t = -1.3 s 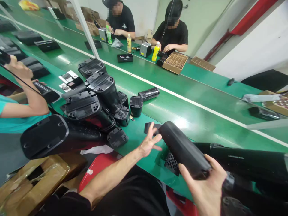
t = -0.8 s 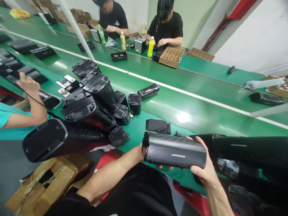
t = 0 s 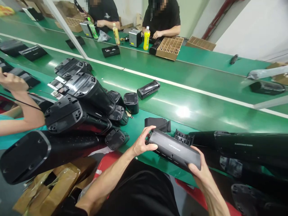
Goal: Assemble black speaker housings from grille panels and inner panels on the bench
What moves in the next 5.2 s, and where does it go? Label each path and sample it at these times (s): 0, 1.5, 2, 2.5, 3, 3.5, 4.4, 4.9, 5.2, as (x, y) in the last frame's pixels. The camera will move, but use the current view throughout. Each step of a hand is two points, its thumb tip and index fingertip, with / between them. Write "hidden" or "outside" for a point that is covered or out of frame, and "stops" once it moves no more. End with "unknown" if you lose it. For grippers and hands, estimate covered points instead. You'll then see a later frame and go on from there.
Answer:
black speaker housing with grille: (174, 150) (186, 100) stops
black perforated grille panel: hidden (180, 159) (146, 149) (150, 153) (150, 153) (150, 153) (150, 150) (149, 150) (152, 155)
black mesh fabric sheet: (159, 125) (159, 125) (158, 124) (161, 125) (160, 139) (155, 142) (151, 149) (149, 151) (152, 156)
left hand: (156, 147)/(155, 127) (169, 136)/(164, 143) (138, 146)/(136, 145) (155, 130)/(156, 126) (155, 132)/(154, 137) (149, 129)/(151, 138) (144, 142)/(148, 137) (144, 139)/(144, 139) (145, 142)/(143, 141)
right hand: (188, 162)/(190, 147) (183, 171)/(180, 171) (157, 131)/(160, 133) unknown

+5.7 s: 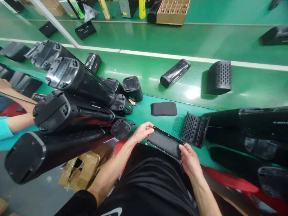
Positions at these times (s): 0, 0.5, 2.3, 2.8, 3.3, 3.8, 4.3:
black speaker housing shell: (175, 73) (175, 73) hidden (169, 64) (175, 93) (151, 122) (157, 122)
black perforated grille panel: (165, 143) (167, 142) (159, 106) (155, 105) (151, 113) (149, 124) (157, 129)
black mesh fabric sheet: (165, 143) (167, 142) (160, 108) (156, 106) (153, 113) hidden hidden
left hand: (155, 130)/(153, 129) (155, 130)/(154, 127) (152, 119)/(163, 100) (143, 115)/(156, 97) (146, 117)/(162, 103) (153, 126)/(166, 108) (156, 124)/(169, 111)

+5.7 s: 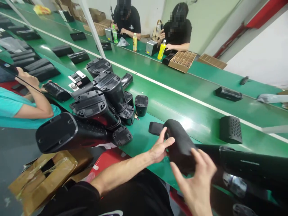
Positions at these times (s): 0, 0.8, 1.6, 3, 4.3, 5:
black speaker housing shell: (181, 146) (180, 157) (174, 134) (205, 113) stops
black perforated grille panel: hidden (173, 164) (172, 137) (207, 113) stops
black mesh fabric sheet: hidden hidden hidden (161, 128) (183, 128) (159, 147)
left hand: (169, 134)/(163, 126) (161, 152)/(160, 133) (155, 127)/(153, 123) (156, 147)/(156, 148) (157, 126)/(153, 123) (156, 145)/(154, 144)
right hand: (173, 165)/(193, 150) (190, 170)/(199, 156) (182, 149)/(183, 146) (158, 128)/(160, 131) (192, 130)/(189, 131) (167, 143)/(165, 143)

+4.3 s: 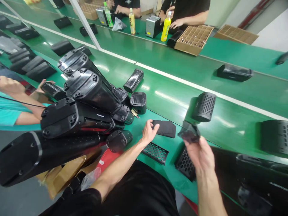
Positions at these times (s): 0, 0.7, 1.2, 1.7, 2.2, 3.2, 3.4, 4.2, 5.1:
black perforated grille panel: (155, 152) (155, 152) (155, 152) (155, 152) (159, 156) (170, 178) (176, 185) (189, 191) (187, 187)
black mesh fabric sheet: (189, 133) (159, 153) (160, 154) (157, 156) (156, 152) (163, 168) (165, 172) (169, 174) (168, 171)
left hand: (159, 126)/(155, 122) (154, 152)/(153, 149) (153, 149)/(150, 148) (148, 147)/(149, 146) (149, 143)/(148, 137) (155, 152)/(152, 148) (155, 154)/(153, 149) (155, 158)/(159, 147) (156, 155)/(159, 147)
right hand: (201, 137)/(197, 136) (169, 149)/(167, 147) (175, 157)/(173, 153) (168, 157)/(167, 160) (166, 156)/(170, 155) (180, 172)/(179, 177) (183, 176)/(182, 180) (183, 186)/(186, 168) (184, 182)/(186, 166)

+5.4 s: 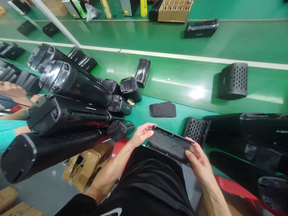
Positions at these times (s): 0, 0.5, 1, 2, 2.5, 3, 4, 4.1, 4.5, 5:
black speaker housing shell: (142, 73) (142, 73) (142, 73) (142, 73) (142, 73) (147, 79) (165, 102) (158, 109) (110, 163) (127, 156)
black perforated grille panel: (169, 145) (168, 143) (168, 140) (167, 135) (161, 123) (146, 112) (150, 123) (153, 124) (157, 137) (161, 140)
black mesh fabric sheet: (169, 145) (168, 143) (168, 140) (167, 135) (161, 123) (145, 113) (150, 122) (153, 123) hidden hidden
left hand: (154, 132)/(156, 127) (155, 131)/(156, 126) (155, 128)/(155, 125) (151, 125)/(155, 120) (152, 137)/(162, 112) (143, 132)/(154, 106) (142, 124)/(155, 108) (146, 125)/(158, 110) (153, 136)/(166, 117) (157, 134)/(165, 116)
right hand: (187, 149)/(186, 138) (185, 143)/(183, 142) (183, 144)/(183, 140) (185, 137)/(185, 137) (186, 118)/(180, 119) unknown

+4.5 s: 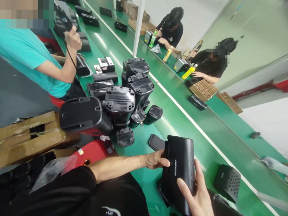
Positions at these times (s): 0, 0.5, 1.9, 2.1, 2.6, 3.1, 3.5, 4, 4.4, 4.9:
black speaker housing shell: (179, 172) (172, 173) (178, 181) (187, 179) (180, 188) (181, 187) (171, 182) (166, 175) (180, 142) (201, 138)
black perforated grille panel: (166, 168) (161, 171) (166, 183) (174, 181) (182, 175) (173, 182) (167, 188) (165, 177) (184, 145) (204, 140)
left hand: (170, 166)/(180, 157) (167, 166)/(174, 155) (170, 162)/(176, 147) (176, 159)/(171, 142) (171, 160)/(177, 180) (162, 174)/(166, 151) (162, 163)/(162, 150) (161, 155)/(158, 149) (160, 142)/(157, 143) (176, 178)/(167, 174)
right hand: (181, 175)/(196, 161) (173, 176)/(188, 162) (177, 206)/(190, 197) (179, 195)/(197, 194) (192, 208)/(200, 182) (185, 207)/(195, 192) (182, 195)/(181, 187) (173, 189)/(165, 187) (187, 154)/(179, 154) (198, 154)/(194, 154)

